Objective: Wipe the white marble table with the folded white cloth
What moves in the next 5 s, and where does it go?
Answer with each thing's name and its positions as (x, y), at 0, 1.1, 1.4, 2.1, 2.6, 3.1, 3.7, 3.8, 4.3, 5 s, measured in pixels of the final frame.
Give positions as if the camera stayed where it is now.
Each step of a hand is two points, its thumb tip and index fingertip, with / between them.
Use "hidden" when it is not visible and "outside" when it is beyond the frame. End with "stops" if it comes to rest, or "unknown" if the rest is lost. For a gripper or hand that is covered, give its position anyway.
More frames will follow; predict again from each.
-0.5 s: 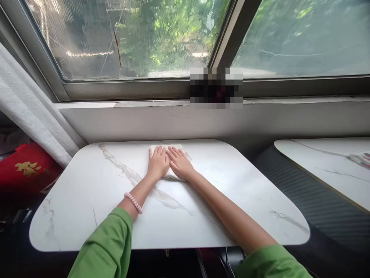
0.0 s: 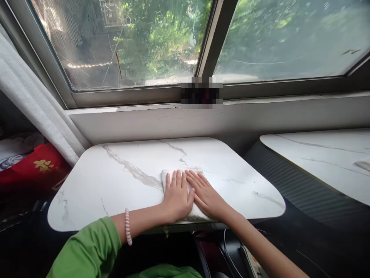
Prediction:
folded white cloth: (185, 195) (179, 154) (178, 149) (189, 176) (205, 202) (191, 162) (184, 148) (185, 149) (194, 173) (212, 203)
left hand: (193, 188)/(184, 173) (179, 149)/(179, 142) (177, 143)/(177, 138) (191, 170)/(187, 159) (212, 200)/(205, 181) (193, 157)/(190, 148) (185, 145)/(183, 139) (186, 147)/(183, 140) (196, 168)/(193, 157) (221, 201)/(212, 181)
right hand: (189, 190)/(181, 174) (183, 149)/(178, 142) (179, 142)/(175, 137) (190, 169)/(184, 157) (207, 195)/(202, 176) (193, 155)/(186, 147) (186, 144)/(181, 138) (186, 146)/(181, 139) (195, 167)/(189, 155) (214, 194)/(204, 177)

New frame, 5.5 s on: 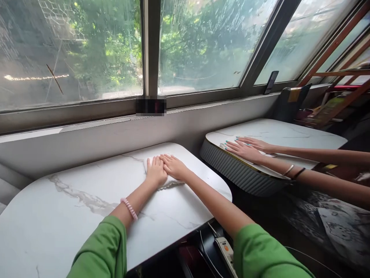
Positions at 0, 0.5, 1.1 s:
folded white cloth: (165, 173) (158, 159) (166, 172)
left hand: (164, 168)/(162, 158) (159, 155)/(158, 149) (168, 166)/(165, 157)
right hand: (163, 165)/(159, 157) (160, 153)/(155, 148) (168, 164)/(163, 157)

